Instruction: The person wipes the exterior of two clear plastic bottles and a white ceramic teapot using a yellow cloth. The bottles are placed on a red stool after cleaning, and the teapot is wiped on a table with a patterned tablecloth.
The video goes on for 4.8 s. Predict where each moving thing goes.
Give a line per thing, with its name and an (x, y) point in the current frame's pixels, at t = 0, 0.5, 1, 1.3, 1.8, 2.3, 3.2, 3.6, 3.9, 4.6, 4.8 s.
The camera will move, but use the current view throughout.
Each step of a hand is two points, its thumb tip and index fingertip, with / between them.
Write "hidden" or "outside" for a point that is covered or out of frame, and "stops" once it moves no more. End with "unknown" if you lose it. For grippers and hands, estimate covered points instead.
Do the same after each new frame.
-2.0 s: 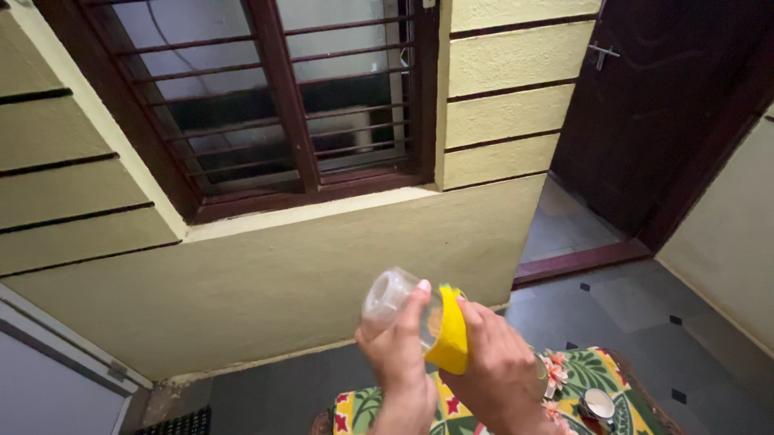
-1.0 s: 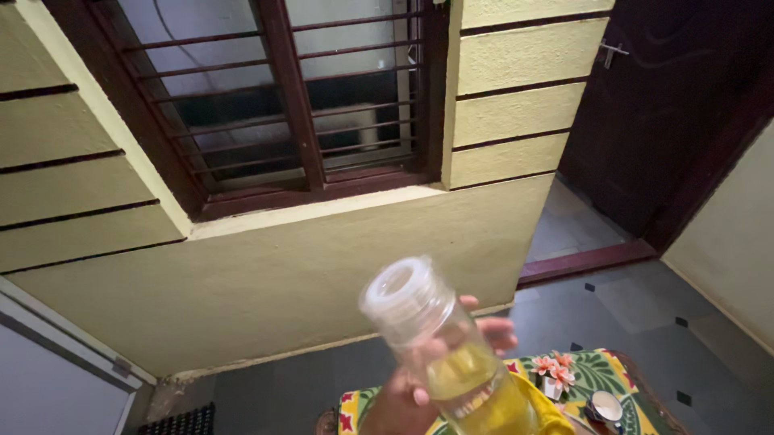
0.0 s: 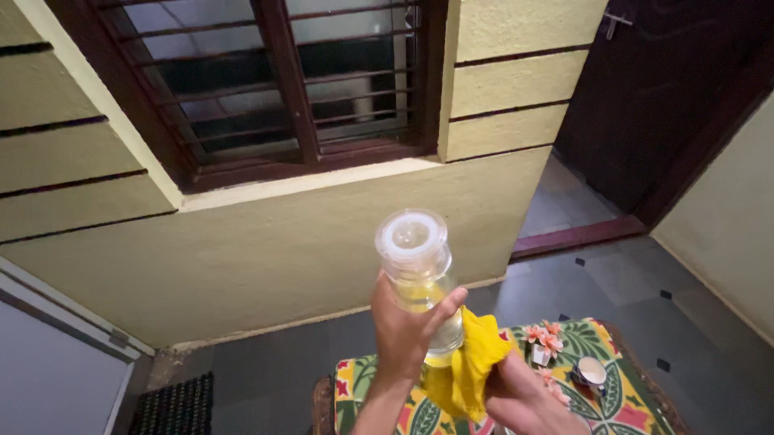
clear plastic bottle: (424, 288) (420, 337) (281, 422) outside outside outside outside outside outside hidden hidden
yellow cleaning cloth: (469, 362) (475, 386) (378, 384) (274, 394) outside outside outside outside (286, 433) (448, 356) (490, 350)
left hand: (463, 294)/(423, 258) (437, 325)/(396, 263) (311, 383)/(262, 357) outside outside outside outside outside outside (438, 365)/(433, 344) (472, 363)/(459, 343)
right hand: (481, 405)/(470, 350) (472, 347)/(445, 352) (371, 369)/(364, 374) (271, 400)/(269, 392) outside outside outside outside outside/(275, 424) (444, 363)/(430, 350) (481, 348)/(471, 345)

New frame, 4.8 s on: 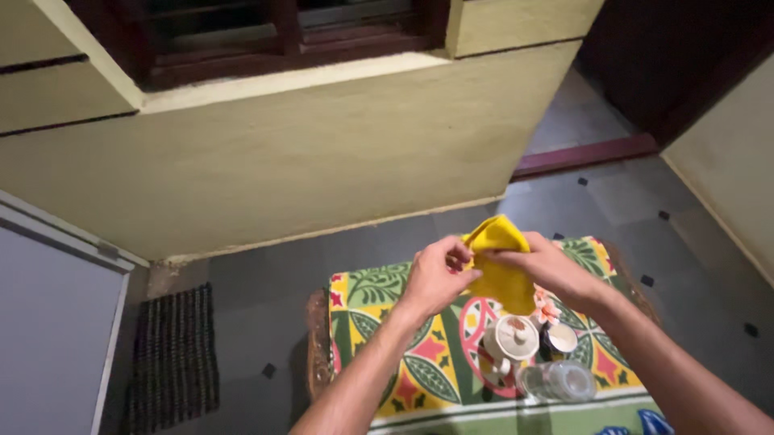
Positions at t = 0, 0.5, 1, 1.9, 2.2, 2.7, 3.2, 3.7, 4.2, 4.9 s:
clear plastic bottle with H2O print: (555, 382) (555, 382) (556, 373) (633, 331) (547, 281) (499, 252) (474, 282) (456, 259) (449, 284) (418, 290)
yellow cleaning cloth: (501, 261) (462, 282) (449, 296) (501, 266) (535, 205) (470, 182) (515, 247) (551, 203) (472, 240) (481, 269)
left hand: (479, 273)/(466, 251) (460, 270)/(461, 265) (454, 289)/(454, 285) (496, 264)/(519, 248) (590, 323)/(574, 237) (530, 277)/(526, 205) (507, 304)/(503, 234) (489, 263)/(471, 211) (493, 278)/(486, 245) (501, 286)/(485, 258)
right hand: (493, 258)/(480, 254) (514, 280)/(510, 267) (559, 395)/(566, 354) (668, 317)/(639, 275) (596, 275)/(555, 230) (504, 226)/(484, 183) (520, 253)/(517, 253) (558, 198)/(564, 155) (490, 274)/(463, 230) (458, 256)/(469, 226)

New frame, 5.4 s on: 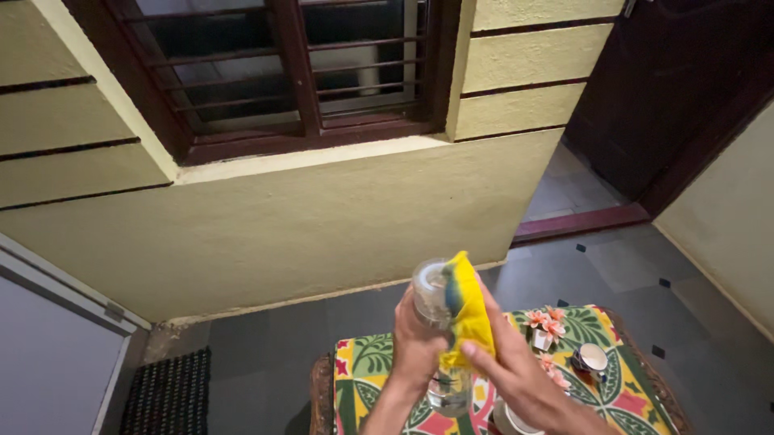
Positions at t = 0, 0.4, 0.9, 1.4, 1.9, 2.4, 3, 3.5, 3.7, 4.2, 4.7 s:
clear plastic bottle with H2O print: (443, 338) (449, 338) (477, 348) (495, 317) (498, 328) (490, 329) (448, 308) (477, 324) (479, 322) (479, 301) (486, 305)
yellow cleaning cloth: (467, 312) (486, 309) (503, 308) (524, 280) (515, 268) (504, 255) (454, 299) (479, 319) (490, 317) (504, 311) (505, 314)
left hand: (463, 320)/(451, 281) (469, 330)/(450, 282) (482, 319)/(472, 269) (469, 356)/(450, 306) (505, 388)/(504, 340) (510, 372)/(510, 326) (474, 327)/(457, 292) (497, 358)/(473, 298) (500, 364)/(477, 304) (499, 353)/(467, 305) (504, 360)/(481, 295)
right hand: (465, 344)/(470, 281) (475, 348)/(472, 292) (455, 342)/(456, 303) (487, 295)/(496, 264) (524, 286)/(506, 246) (485, 288)/(479, 246) (485, 288)/(488, 247) (463, 311)/(468, 275) (487, 304)/(479, 273) (485, 305)/(501, 272) (477, 327)/(495, 270)

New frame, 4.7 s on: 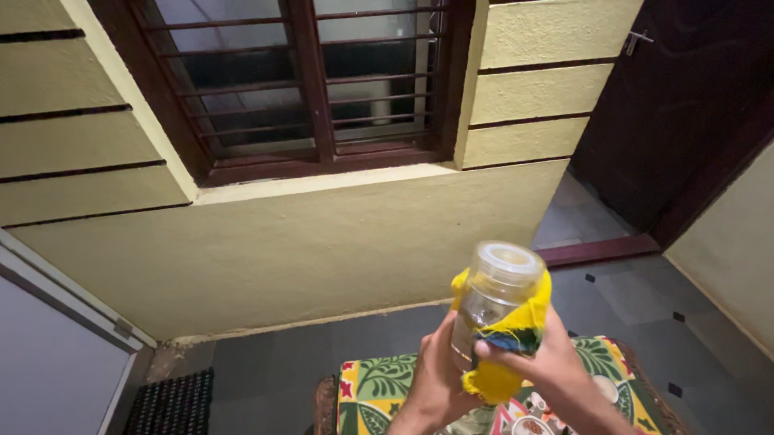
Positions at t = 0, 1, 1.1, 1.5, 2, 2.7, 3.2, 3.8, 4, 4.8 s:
clear plastic bottle with H2O print: (490, 329) (502, 334) (509, 337) (508, 321) (497, 333) (505, 321) (506, 322) (513, 364) (515, 360) (507, 331)
yellow cleaning cloth: (508, 338) (523, 310) (526, 295) (515, 300) (527, 288) (515, 261) (510, 297) (530, 351) (533, 347) (533, 326)
left hand: (507, 384)/(484, 318) (512, 404)/(515, 364) (507, 405)/(521, 371) (530, 373)/(492, 320) (506, 371)/(488, 314) (515, 346)/(523, 314) (515, 360)/(492, 323) (533, 324)/(539, 280) (548, 318)/(545, 282) (554, 297)/(523, 254)
right hand: (481, 350)/(498, 294) (527, 323)/(505, 288) (537, 314)/(510, 278) (496, 297)/(503, 272) (516, 291)/(523, 264) (519, 250)/(506, 239) (503, 290)/(506, 272) (559, 362)/(511, 333) (560, 359)/(513, 330) (477, 335)/(516, 274)

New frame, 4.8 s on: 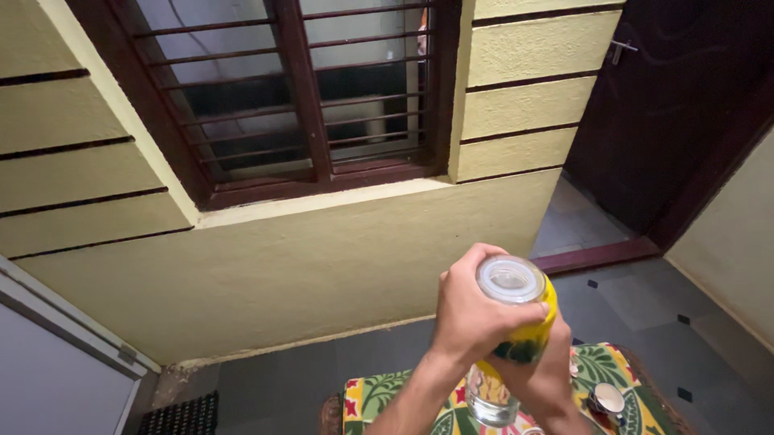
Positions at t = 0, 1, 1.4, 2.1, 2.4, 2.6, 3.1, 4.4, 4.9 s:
clear plastic bottle with H2O print: (502, 338) (507, 339) (505, 338) (442, 322) (397, 359) (376, 388) outside (422, 430) (431, 407)
yellow cleaning cloth: (527, 332) (517, 371) (519, 351) (473, 330) (433, 361) (416, 383) outside (438, 420) (462, 373)
left hand: (544, 303)/(513, 263) (519, 303)/(528, 258) (517, 271)/(494, 239) (464, 274)/(420, 269) (410, 313)/(370, 316) (386, 338)/(348, 348) (386, 399)/(367, 379) (404, 377)/(378, 352) (426, 368)/(398, 330)
right hand: (474, 343)/(510, 282) (539, 384)/(493, 333) (522, 375)/(487, 292) (422, 349)/(467, 290) (393, 395)/(428, 333) (383, 425)/(398, 365) outside (433, 434)/(419, 375) (459, 382)/(425, 351)

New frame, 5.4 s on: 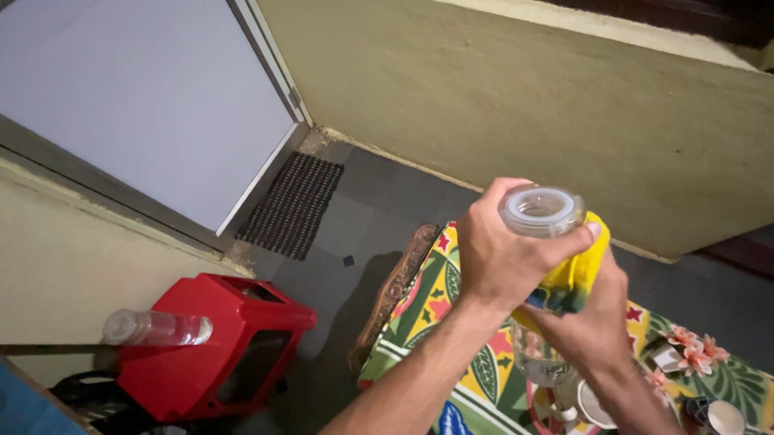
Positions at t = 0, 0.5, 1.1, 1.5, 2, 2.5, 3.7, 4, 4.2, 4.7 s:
clear plastic bottle with H2O print: (543, 278) (531, 268) (546, 325) (568, 270) (573, 277) (578, 265) (540, 289) (564, 296) (570, 297) (592, 271)
yellow cleaning cloth: (571, 273) (550, 296) (574, 323) (598, 300) (606, 314) (610, 278) (597, 248) (632, 253) (643, 234) (603, 275)
left hand: (593, 226)/(546, 192) (565, 225)/(528, 206) (608, 274)/(584, 231) (619, 270)/(561, 215) (645, 302)/(596, 231) (527, 311)/(530, 253) (566, 330)/(543, 256) (570, 352)/(542, 290) (594, 342)/(585, 262) (607, 324)/(587, 260)
right hand: (508, 292)/(550, 227) (498, 318)/(557, 257) (576, 325)/(558, 289) (532, 302)/(563, 249) (548, 311)/(570, 249) (590, 287)/(610, 238) (574, 244)/(592, 236) (601, 266)/(610, 231) (615, 245)/(636, 206) (561, 281)/(575, 250)

